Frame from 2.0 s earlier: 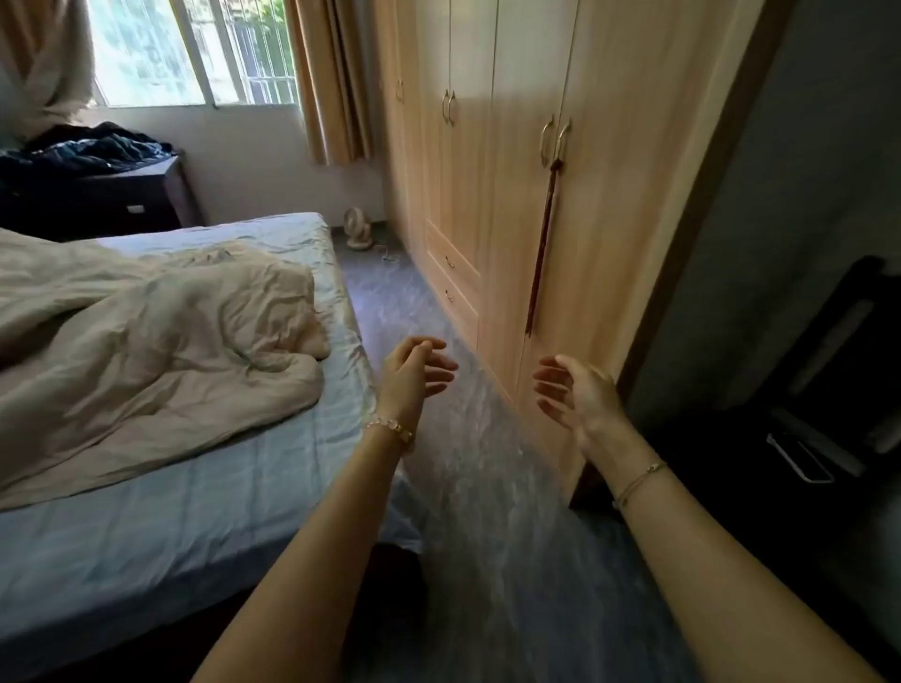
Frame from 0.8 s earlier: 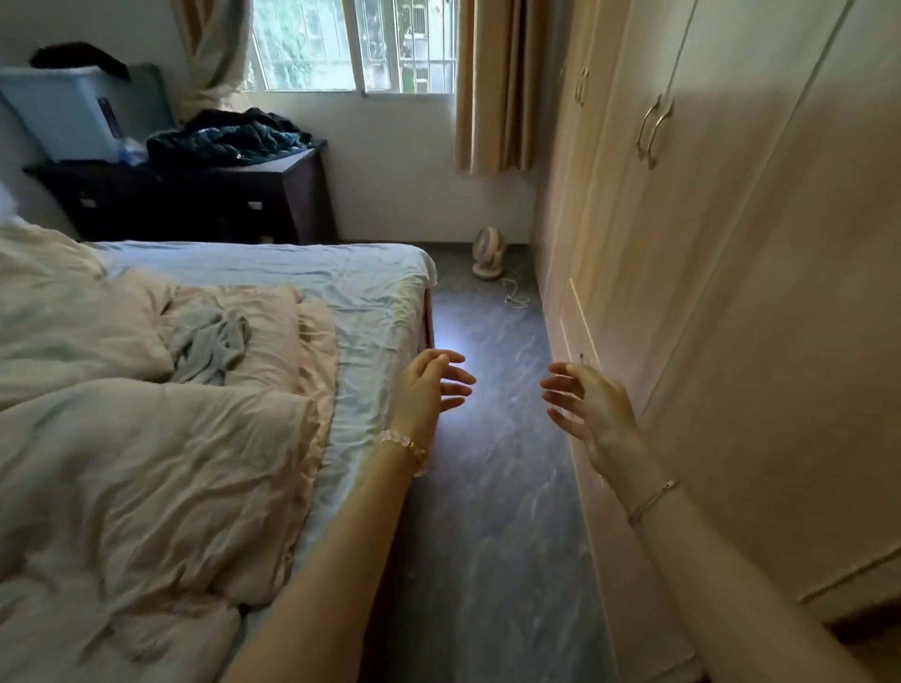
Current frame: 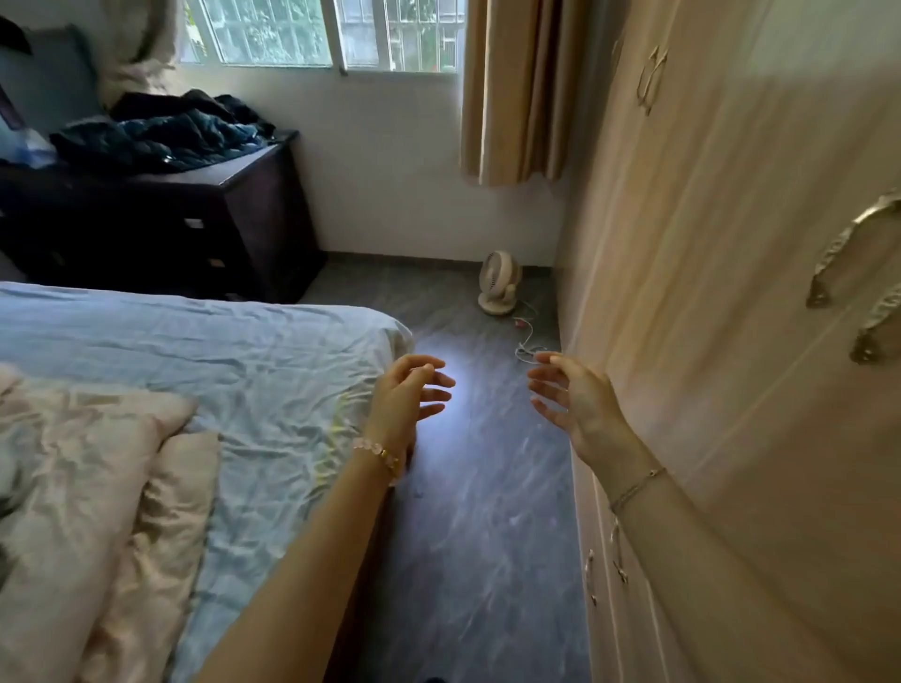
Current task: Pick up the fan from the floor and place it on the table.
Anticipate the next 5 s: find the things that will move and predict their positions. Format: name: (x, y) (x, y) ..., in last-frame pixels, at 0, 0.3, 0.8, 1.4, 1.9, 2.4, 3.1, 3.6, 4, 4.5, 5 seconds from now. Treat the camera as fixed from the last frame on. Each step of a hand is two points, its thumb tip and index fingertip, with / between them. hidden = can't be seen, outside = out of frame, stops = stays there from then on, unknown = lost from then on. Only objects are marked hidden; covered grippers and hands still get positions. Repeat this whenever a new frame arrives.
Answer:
cream desk fan: (498, 282) (498, 282) (498, 282) (498, 282) (498, 282) (498, 282) (498, 282) (498, 282) (507, 274) (527, 225) (533, 95)
white fan power cord: (527, 342) (527, 342) (527, 342) (527, 342) (527, 342) (527, 342) (527, 342) (527, 342) (527, 342) (527, 342) (527, 248)
left hand: (429, 371)/(444, 368) (456, 263)/(468, 262) (457, 181)/(468, 182) (483, 162)/(489, 160) (504, 250)/(507, 250) (503, 308)/(506, 310) (477, 300)/(480, 301) (481, 303)/(484, 300) (485, 298)/(481, 300) (493, 250)/(492, 248) (497, 137)/(496, 139)
right hand: (551, 357)/(533, 359) (538, 271)/(526, 270) (525, 194)/(517, 193) (524, 176)/(517, 174) (537, 265)/(532, 262) (531, 323)/(526, 320) (510, 305)/(507, 305) (505, 304)/(506, 302) (506, 305)/(508, 299) (518, 265)/(520, 261) (533, 142)/(534, 142)

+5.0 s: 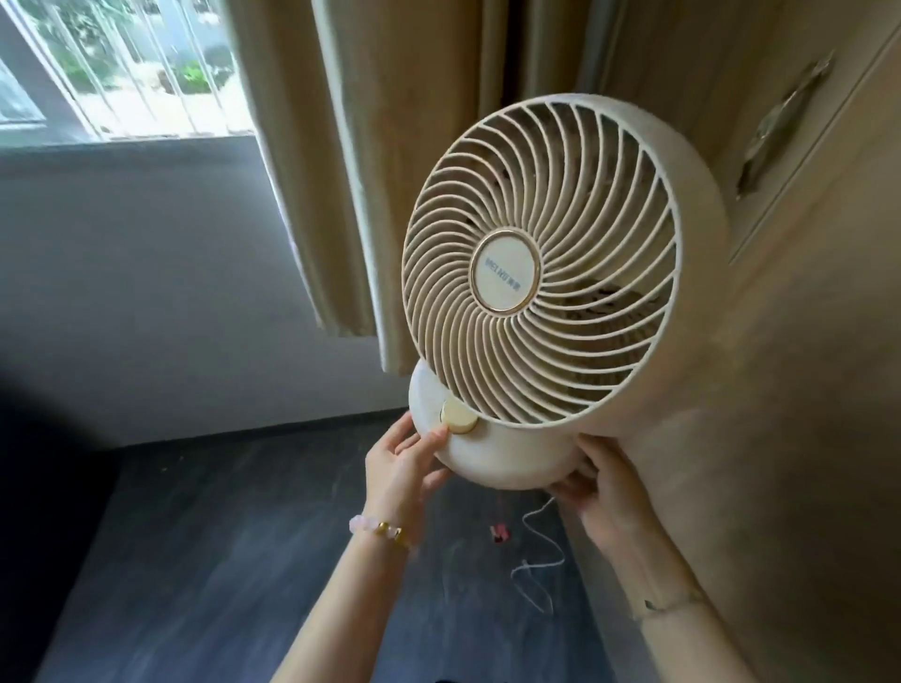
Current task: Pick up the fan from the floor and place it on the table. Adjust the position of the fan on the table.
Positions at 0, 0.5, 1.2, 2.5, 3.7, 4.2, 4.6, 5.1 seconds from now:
cream desk fan: (549, 289) (527, 153) outside outside outside outside outside outside
white fan power cord: (542, 556) (520, 512) (178, 478) outside outside outside stops
left hand: (448, 430)/(437, 406) (375, 387)/(356, 351) outside outside outside outside outside outside
right hand: (565, 428)/(560, 412) (534, 378)/(529, 334) outside outside outside outside unknown

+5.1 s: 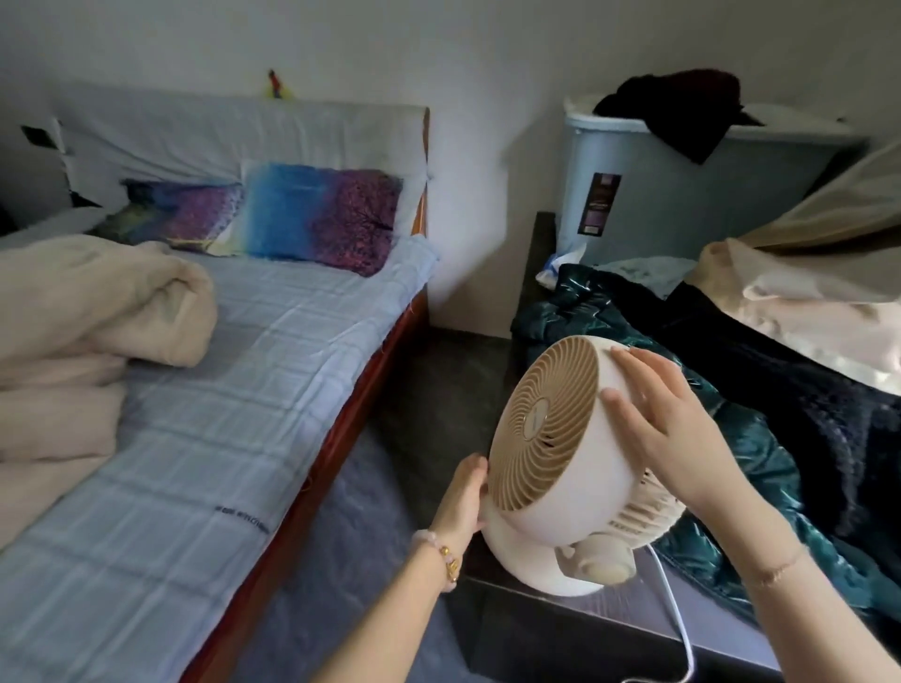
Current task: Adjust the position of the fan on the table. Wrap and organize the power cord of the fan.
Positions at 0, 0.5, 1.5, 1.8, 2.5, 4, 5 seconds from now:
white fan power cord: (683, 627) (683, 627) (683, 627) (683, 627) (683, 627) (683, 627) outside
left hand: (483, 455)/(482, 447) (473, 451)/(481, 452) (458, 432)/(473, 432) (464, 433)/(473, 433) (462, 424)/(472, 427) outside outside
right hand: (606, 388)/(608, 347) (606, 387)/(608, 346) (648, 390)/(644, 352) (642, 389)/(641, 352) (642, 386)/(639, 350) outside outside

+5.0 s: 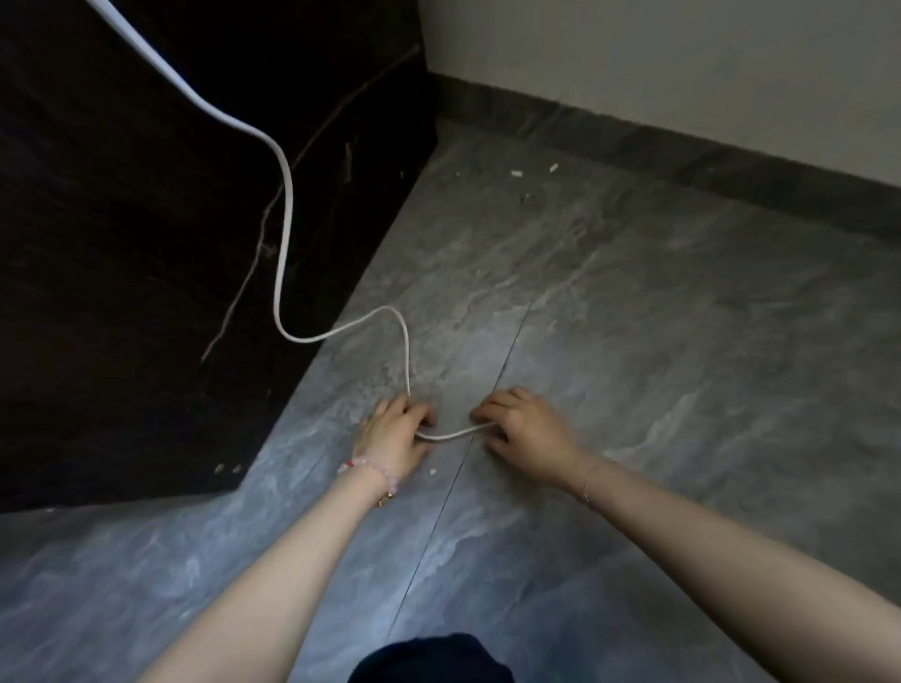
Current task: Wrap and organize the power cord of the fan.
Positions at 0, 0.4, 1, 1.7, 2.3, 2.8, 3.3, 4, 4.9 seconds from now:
white fan power cord: (345, 330) (311, 331) hidden hidden hidden hidden hidden hidden hidden
left hand: (430, 444)/(430, 423) (464, 312)/(469, 322) unknown
right hand: (486, 432)/(470, 411) (571, 349)/(562, 345) unknown

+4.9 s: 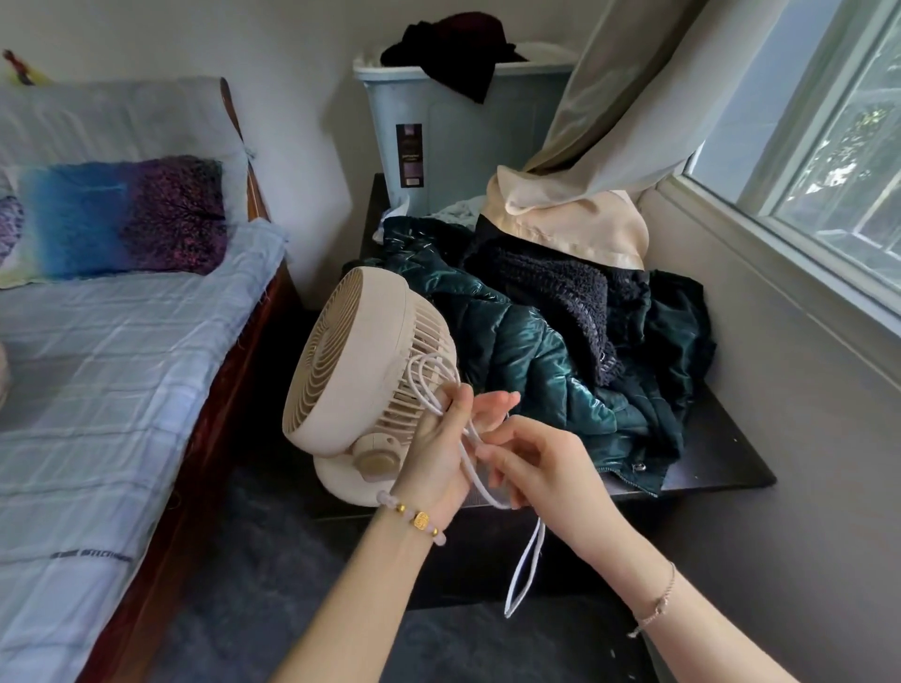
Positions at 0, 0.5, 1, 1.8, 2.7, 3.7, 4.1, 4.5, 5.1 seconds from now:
white fan power cord: (472, 444) (476, 404) (469, 496) (484, 521) (482, 432) (558, 408) (605, 434) (641, 438) (522, 396)
left hand: (467, 383)/(487, 383) (439, 321)/(474, 302) (509, 460)/(516, 459) (533, 493)/(539, 517) (487, 397)/(507, 389) (492, 523)/(497, 503) (614, 501)/(618, 411) (538, 479)/(551, 462) (491, 418)/(496, 414)
right hand: (478, 447)/(479, 457) (502, 532)/(486, 497) (544, 454)/(506, 431) (518, 446)/(517, 437) (516, 411)/(499, 396) (501, 405)/(511, 423) (616, 361)/(610, 404) (663, 346)/(662, 380) (494, 415)/(525, 412)

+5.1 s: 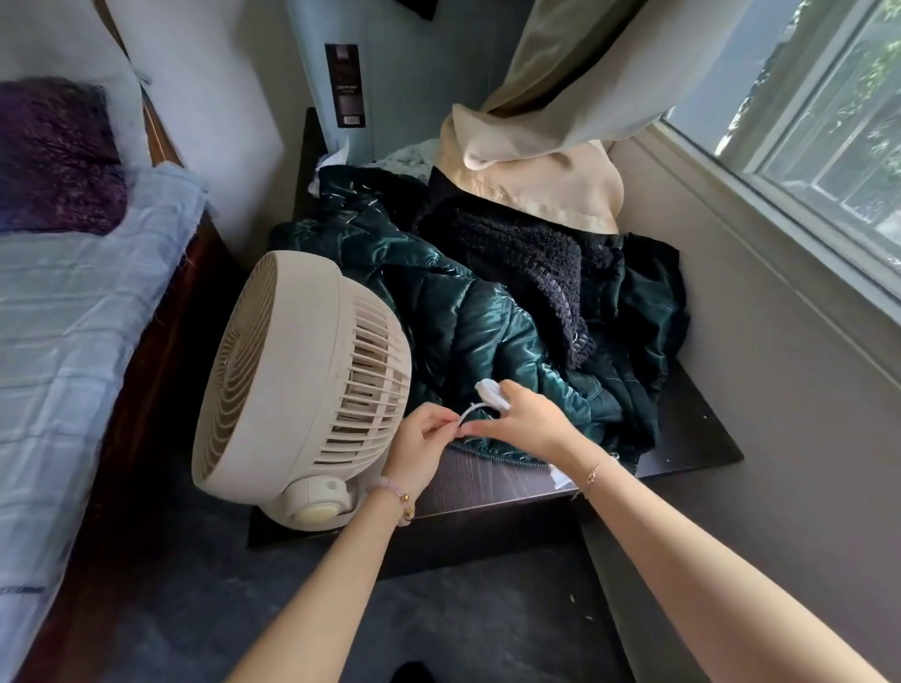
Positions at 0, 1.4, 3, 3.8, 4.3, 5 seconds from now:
white fan power cord: (490, 397) (459, 397) (412, 369) (417, 367) (411, 368) (423, 374)
left hand: (455, 422)/(461, 419) (441, 429)/(448, 415) (434, 394)/(428, 406) (445, 410)/(420, 379) (447, 404)/(416, 374) (456, 398)/(417, 376)
right hand: (459, 425)/(494, 414) (433, 371)/(421, 385) (440, 383)/(426, 356) (430, 374)/(419, 342) (419, 373)/(416, 371) (466, 375)/(446, 359)

